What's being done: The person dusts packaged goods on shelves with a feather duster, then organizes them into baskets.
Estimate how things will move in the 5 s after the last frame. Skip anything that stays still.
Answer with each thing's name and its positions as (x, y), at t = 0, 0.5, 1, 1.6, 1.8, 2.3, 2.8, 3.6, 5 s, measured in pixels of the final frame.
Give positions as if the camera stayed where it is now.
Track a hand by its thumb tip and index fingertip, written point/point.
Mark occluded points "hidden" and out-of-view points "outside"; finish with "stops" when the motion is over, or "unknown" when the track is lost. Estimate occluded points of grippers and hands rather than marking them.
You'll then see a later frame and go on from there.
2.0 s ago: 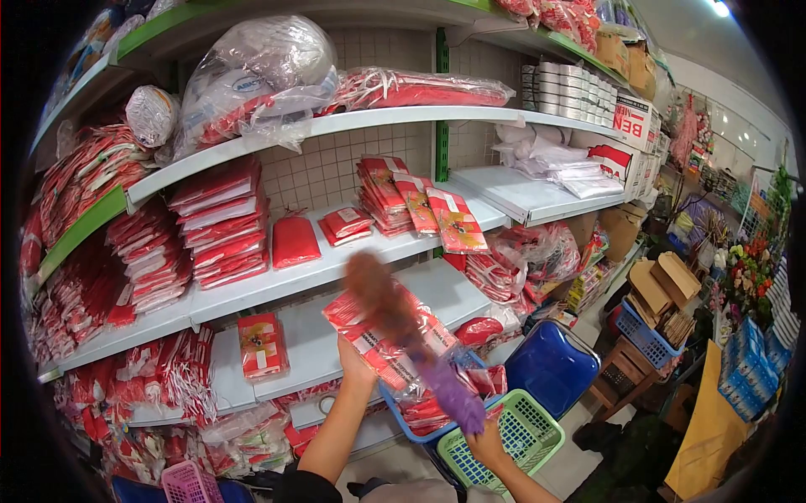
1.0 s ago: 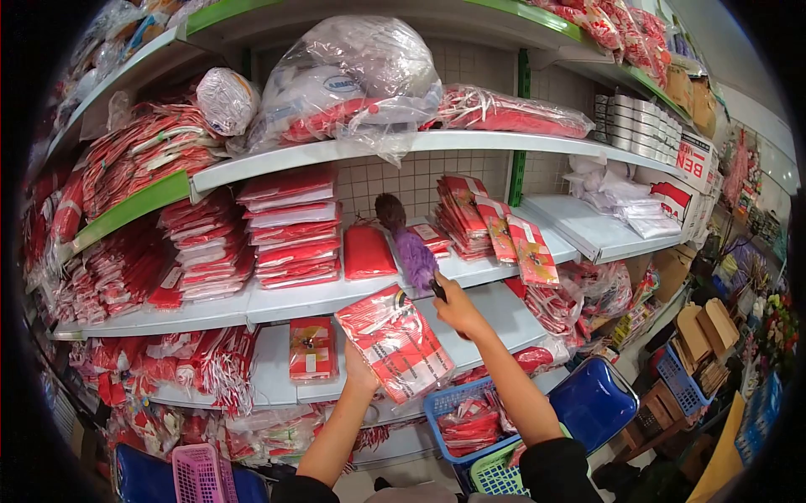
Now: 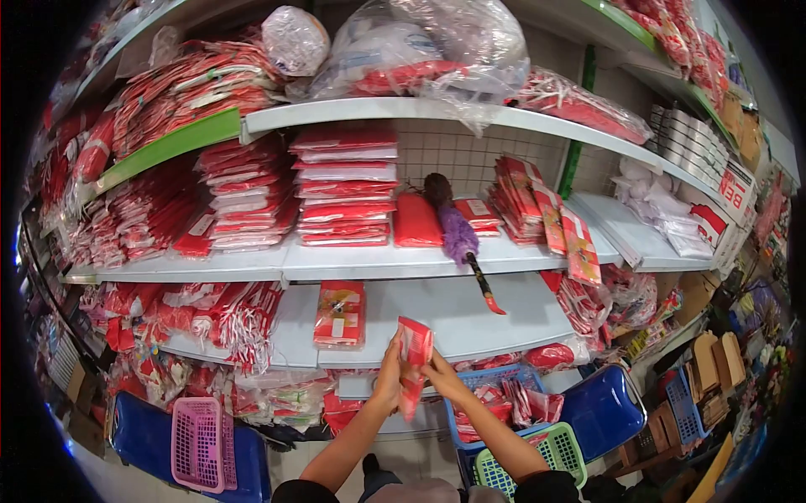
red flag packet with gold eagle: (412, 365) (367, 340) (341, 328) (341, 324) (338, 313) stops
red flag packet with gold eagle: hidden hidden hidden hidden hidden hidden hidden (495, 417) (562, 352)
left hand: (397, 341)/(401, 329) (337, 348)/(338, 332) (319, 320)/(316, 304) (324, 321)/(319, 307) (336, 328)/(328, 307) (445, 402)/(452, 378) (487, 431)/(487, 410) (497, 404)/(494, 400) (539, 341)/(547, 343)
right hand: (416, 365)/(420, 343) (377, 329)/(375, 321) (346, 319)/(353, 304) (339, 330)/(342, 312) (374, 338)/(381, 323) (475, 409)/(484, 398) (502, 431)/(506, 420) (496, 420)/(501, 409) (576, 353)/(579, 347)

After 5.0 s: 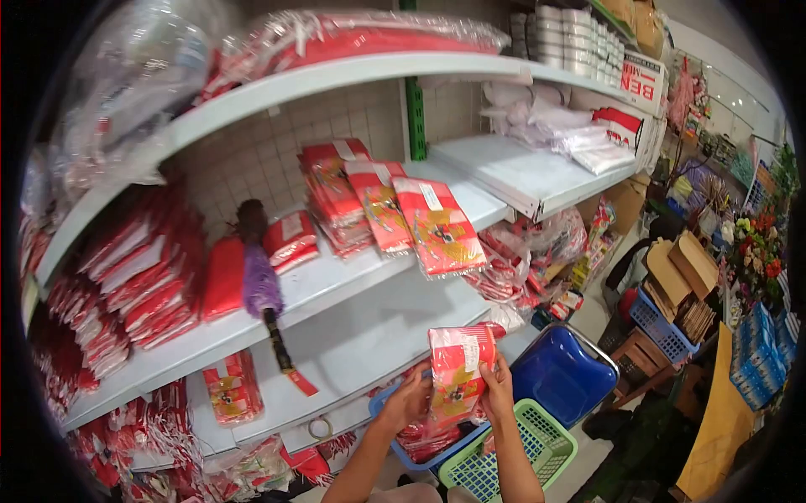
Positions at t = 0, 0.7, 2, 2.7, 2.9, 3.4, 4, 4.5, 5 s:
purple and brown feather duster: (261, 279) (261, 279) (256, 413) (260, 444) (221, 435) (260, 459) (286, 411) (232, 438) (250, 480)
red flag packet with gold eagle: (460, 371) (244, 438) (215, 468) (210, 454) (210, 459) (208, 442) (252, 488) outside (265, 468)
left hand: (419, 373)/(436, 364) (187, 428)/(205, 409) (178, 453)/(196, 440) (181, 450)/(187, 432) (178, 459)/(183, 440) (181, 454)/(180, 435) (194, 466)/(217, 453) (258, 468)/(286, 462) (215, 458)/(227, 457)
right hand: (481, 365)/(484, 352) (289, 320)/(289, 342) (332, 496)/(345, 481) outside/(342, 501) outside/(326, 498) outside/(350, 502) outside outside outside

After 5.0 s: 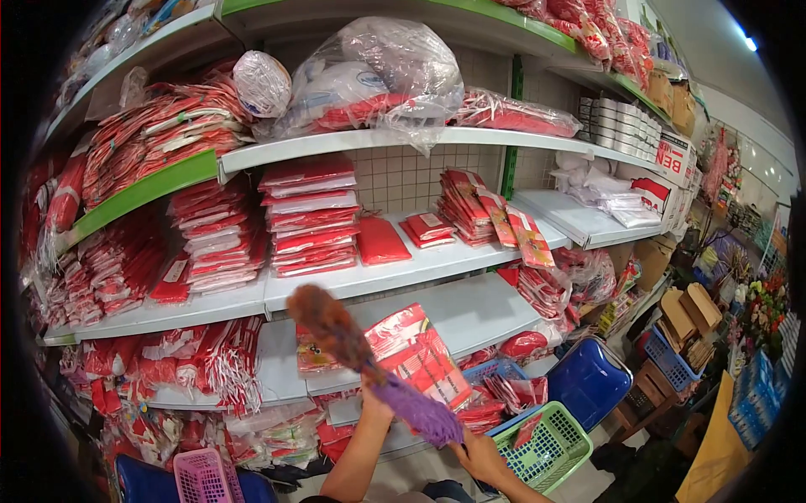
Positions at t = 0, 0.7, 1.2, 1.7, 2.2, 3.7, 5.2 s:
purple and brown feather duster: (384, 384) (382, 397) (414, 307) (429, 237) (410, 237) stops
red flag packet with gold eagle: (417, 362) (388, 339) (385, 337) (393, 302) (385, 326) (380, 351) (371, 340)
left hand: (359, 360)/(388, 351) (336, 330)/(357, 318) (346, 302)/(381, 290) (357, 266)/(388, 261) (351, 289)/(383, 286) (378, 383)/(370, 366) (404, 434)/(403, 422)
right hand: (453, 437)/(461, 428) (462, 428)/(469, 418) (449, 384)/(459, 373) (444, 281)/(444, 287) (451, 282)/(442, 290) (387, 352)/(396, 335) (444, 442)/(449, 430)

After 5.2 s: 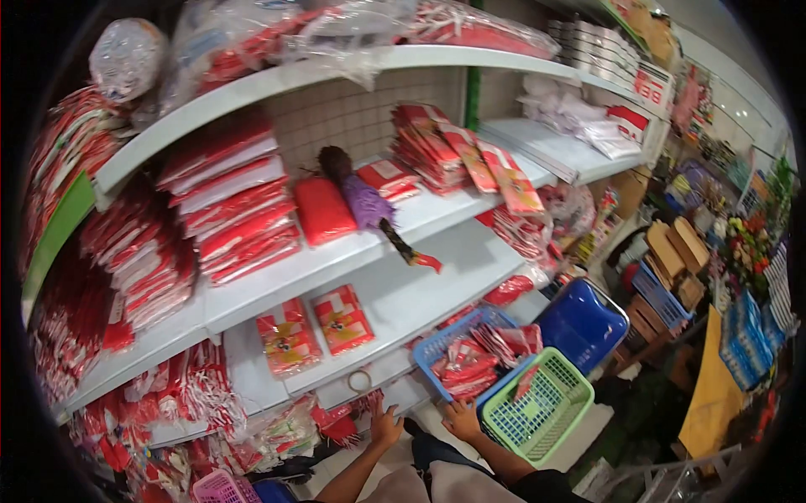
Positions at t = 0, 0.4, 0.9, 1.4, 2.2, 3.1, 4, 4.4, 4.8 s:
purple and brown feather duster: (366, 204) (366, 204) (366, 204) (366, 204) (366, 204) (366, 204) (367, 205) (404, 276) (373, 336)
red flag packet with gold eagle: hidden hidden hidden (484, 366) (487, 364) (501, 300) (343, 410) (323, 397) (331, 408)
left hand: (401, 419)/(396, 405) (389, 478)/(380, 476) (418, 413)/(417, 409) (481, 356)/(474, 347) (480, 351)/(475, 351) (473, 286)/(491, 283) (289, 402)/(319, 373) (271, 392)/(302, 360) (283, 409)/(307, 375)
right hand: (444, 420)/(448, 406) (549, 459)/(553, 459) (534, 397)/(535, 393) (493, 371)/(496, 352) (493, 370)/(500, 351) (534, 282)/(538, 273) (390, 268)/(381, 274) (440, 364)/(445, 379) (436, 431)/(444, 428)

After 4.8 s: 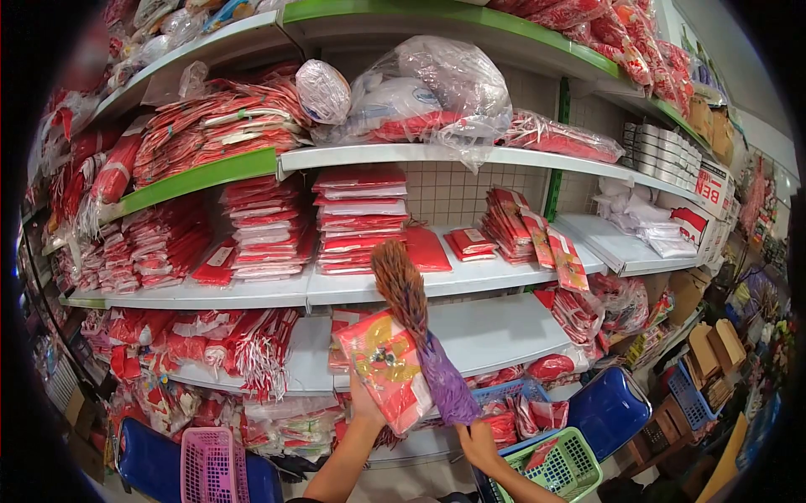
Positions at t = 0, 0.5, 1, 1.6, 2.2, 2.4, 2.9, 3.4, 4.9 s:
purple and brown feather duster: (431, 348) (383, 382) (446, 373) (456, 370) (436, 356) (399, 390) (473, 311) (395, 349) (421, 339)
red flag packet with gold eagle: (388, 370) (402, 378) (398, 372) (396, 367) (407, 383) (405, 373) (433, 405) (427, 389) (413, 346)
left hand: (354, 357)/(382, 341) (359, 369)/(390, 356) (366, 364)/(390, 350) (361, 358)/(387, 346) (381, 363)/(410, 355) (361, 365)/(388, 357) (408, 373)/(420, 378) (395, 385)/(422, 388) (376, 323)/(416, 316)
right hand: (453, 428)/(460, 432) (453, 435)/(464, 439) (469, 448)/(477, 454) (463, 446)/(469, 450) (457, 440)/(467, 446) (460, 447)/(471, 450) (465, 407)/(459, 411) (415, 436)/(434, 439) (464, 417)/(470, 420)

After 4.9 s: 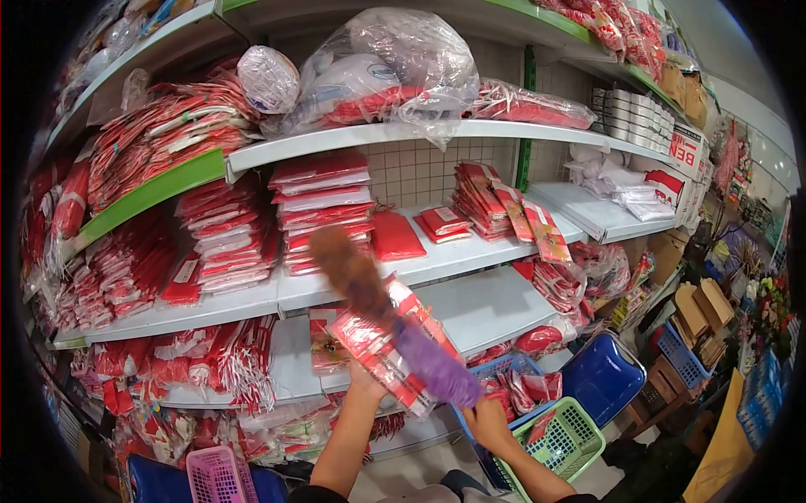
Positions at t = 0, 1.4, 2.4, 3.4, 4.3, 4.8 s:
purple and brown feather duster: (403, 331) (425, 237) stops
red flag packet with gold eagle: (397, 346) (421, 356) (391, 337) stops
left hand: (354, 325)/(395, 311) (403, 337)/(420, 337) (376, 339)/(371, 326) (454, 372)/(456, 363) (502, 397)/(494, 384) (491, 398)/(488, 397)
right hand: (461, 410)/(467, 411) (440, 378)/(436, 351) (404, 325)/(407, 309) (472, 376)/(476, 370) (509, 407)/(513, 399) (502, 408)/(508, 395)

